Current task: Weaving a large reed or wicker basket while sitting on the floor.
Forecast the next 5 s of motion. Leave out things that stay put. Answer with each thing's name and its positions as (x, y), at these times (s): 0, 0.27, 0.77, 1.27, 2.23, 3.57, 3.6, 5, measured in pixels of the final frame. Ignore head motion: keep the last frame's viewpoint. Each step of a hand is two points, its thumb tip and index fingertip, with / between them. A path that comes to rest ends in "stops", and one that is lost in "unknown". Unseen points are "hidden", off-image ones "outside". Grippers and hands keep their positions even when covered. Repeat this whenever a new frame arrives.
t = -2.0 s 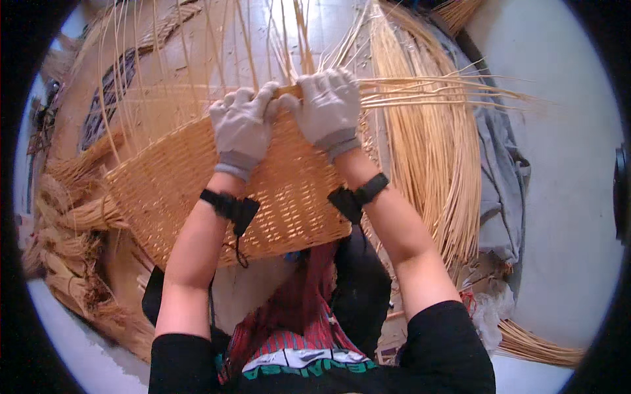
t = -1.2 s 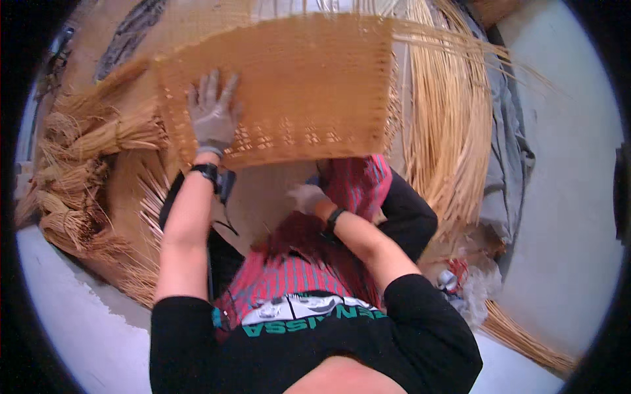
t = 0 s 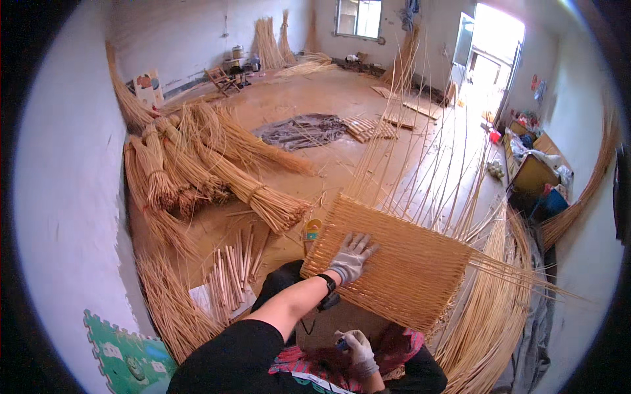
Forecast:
woven wicker basket: (386, 261) (391, 265) (391, 265) (391, 265) (391, 256) (383, 270) (383, 268) (378, 284)
blue tape measure: (342, 344) (347, 370) (374, 358) (410, 359) (406, 337) (373, 346) (371, 346) (405, 294)
left hand: (369, 266)/(375, 246) (375, 323)/(374, 322) (383, 350)/(374, 353) (398, 279)/(396, 261) (354, 276)/(373, 242) (344, 299)/(362, 263) (344, 299)/(362, 264) (323, 222)/(326, 220)
right hand: (345, 338)/(343, 339) (357, 361)/(353, 361) (375, 353)/(377, 352) (409, 355)/(400, 358) (409, 328)/(406, 331) (389, 332)/(382, 331) (388, 334)/(381, 332) (399, 291)/(402, 291)

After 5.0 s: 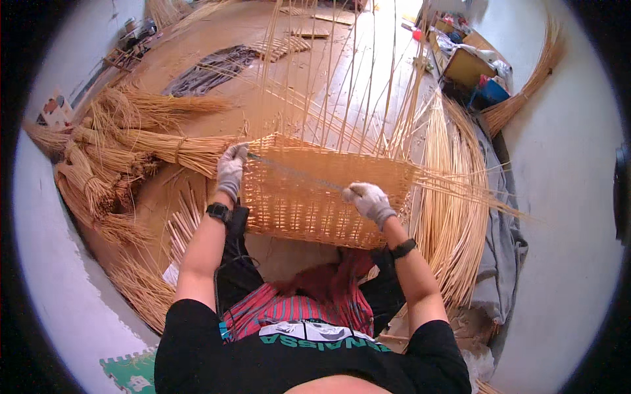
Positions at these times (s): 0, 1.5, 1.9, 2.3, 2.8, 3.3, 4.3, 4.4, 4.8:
woven wicker basket: (323, 192) (314, 194) (336, 195) (333, 195) (393, 178) (351, 130) (313, 127) (319, 128) (317, 131)
blue tape measure: (353, 194) (401, 176) (301, 271) (312, 260) hidden hidden hidden hidden (483, 292)
left hand: (248, 150)/(250, 147) (229, 135)/(228, 130) (396, 174)/(404, 157) (401, 191)/(403, 171) (398, 152)/(399, 114) (305, 119)/(297, 110) (282, 172)/(273, 154) (289, 174)/(279, 156) (281, 178)/(275, 159)
right hand: (346, 193)/(349, 193) (393, 178)/(395, 173) (296, 270)/(296, 268) (309, 258)/(310, 257) (331, 238)/(331, 231) (350, 262)/(352, 264) (350, 257)/(350, 260) (369, 236)/(365, 239) (485, 278)/(482, 277)

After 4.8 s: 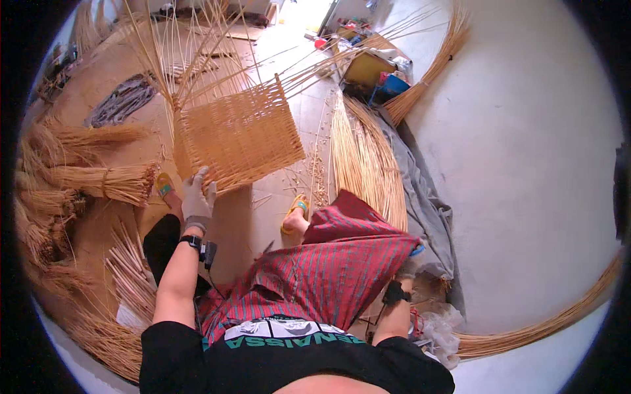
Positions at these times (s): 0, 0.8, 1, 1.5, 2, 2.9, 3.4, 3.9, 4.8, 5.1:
woven wicker basket: (239, 138) (240, 141) (239, 141) (236, 143) (226, 159) (231, 186) stops
blue tape measure: (416, 250) (376, 243) (361, 238) (309, 184) (281, 194) (294, 209) (300, 236) (324, 130) (310, 134) (309, 147)
left hand: (212, 185)/(205, 168) (216, 187)/(209, 170) (218, 183)/(211, 166) (216, 193)/(209, 178) (186, 217)/(181, 200) (273, 147)/(279, 138) (282, 141)/(282, 135) (287, 138)/(290, 133) (281, 161)/(287, 138) (281, 160)/(286, 142)
right hand: (414, 238)/(410, 238) (396, 224)/(377, 225) (381, 217)/(359, 222) (319, 156)/(301, 167) (290, 175)/(281, 180) (290, 202)/(283, 203) (292, 222)/(287, 227) (315, 122)/(324, 128) (305, 122)/(310, 130) (306, 135)/(310, 141)

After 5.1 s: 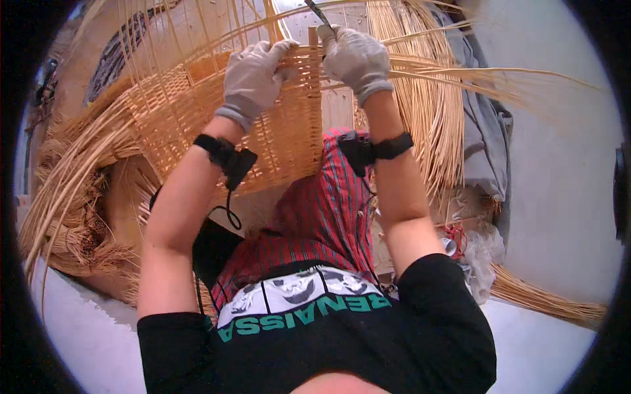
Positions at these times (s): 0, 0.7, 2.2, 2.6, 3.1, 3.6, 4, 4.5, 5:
woven wicker basket: (232, 123) (235, 124) (237, 122) (248, 93) (237, 81) (267, 97) (258, 93) (258, 85) (267, 86)
blue tape measure: (330, 47) (296, 51) (325, 42) outside outside outside outside outside (338, 4)
left hand: (290, 72)/(293, 46) (259, 69)/(237, 38) (228, 105)/(224, 80) (141, 100)/(145, 90) (99, 57)/(119, 44) (129, 68)/(147, 58) (112, 77)/(132, 60) (137, 75)/(144, 74) (248, 107)/(230, 73)
right hand: (321, 32)/(332, 37) (295, 46)/(294, 43) (320, 32)/(327, 37) outside outside outside outside outside/(345, 0) outside/(336, 2)

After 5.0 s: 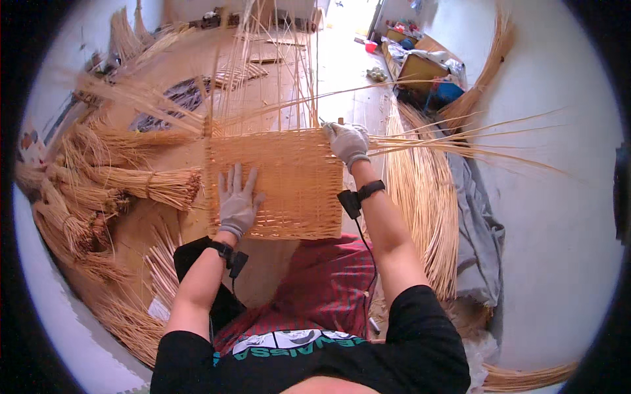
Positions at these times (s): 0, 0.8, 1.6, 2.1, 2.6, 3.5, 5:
woven wicker basket: (276, 184) (264, 179) (264, 182) (264, 182) (259, 170) (266, 177) (275, 163)
blue tape measure: (330, 131) (321, 219) (302, 252) (350, 198) (308, 133) (368, 126) hidden
left hand: (261, 195)/(255, 168) (316, 139)/(308, 108) (291, 233)/(294, 225) (187, 200)/(190, 197) (168, 124)/(175, 117) (186, 123)/(190, 121) (178, 162)/(178, 160)
right hand: (326, 127)/(330, 128) (325, 197)/(310, 207) (289, 245)/(287, 253) (338, 193)/(337, 202) (295, 130)/(302, 138) (357, 122)/(366, 125) (157, 179)/(159, 178)

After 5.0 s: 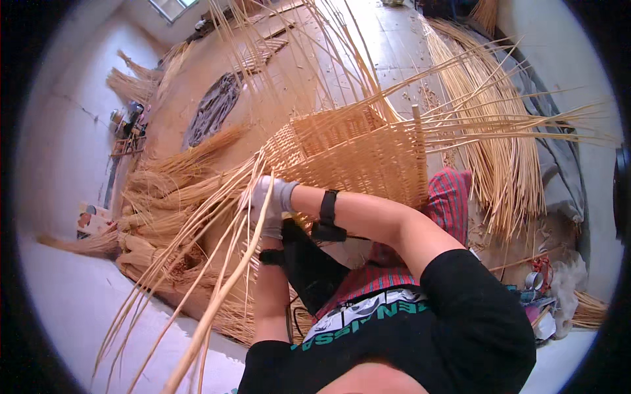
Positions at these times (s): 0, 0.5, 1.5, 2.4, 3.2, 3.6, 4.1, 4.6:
woven wicker basket: (350, 167) (335, 166) (337, 165) (350, 168) (339, 175) (344, 172) (344, 173) (350, 172)
left hand: (256, 195)/(256, 192) (248, 215)/(244, 207) (215, 176)/(221, 162) (293, 172)/(287, 165) (277, 181)/(277, 174) (283, 173)/(284, 168) (275, 169)/(284, 172) (315, 157)/(319, 159)
right hand: (243, 215)/(244, 212) (248, 232)/(249, 224) (356, 122)/(343, 144) (358, 140)/(356, 138) (254, 117)/(244, 104) (273, 100)/(265, 74) (366, 139)/(358, 131) (353, 135)/(353, 128)

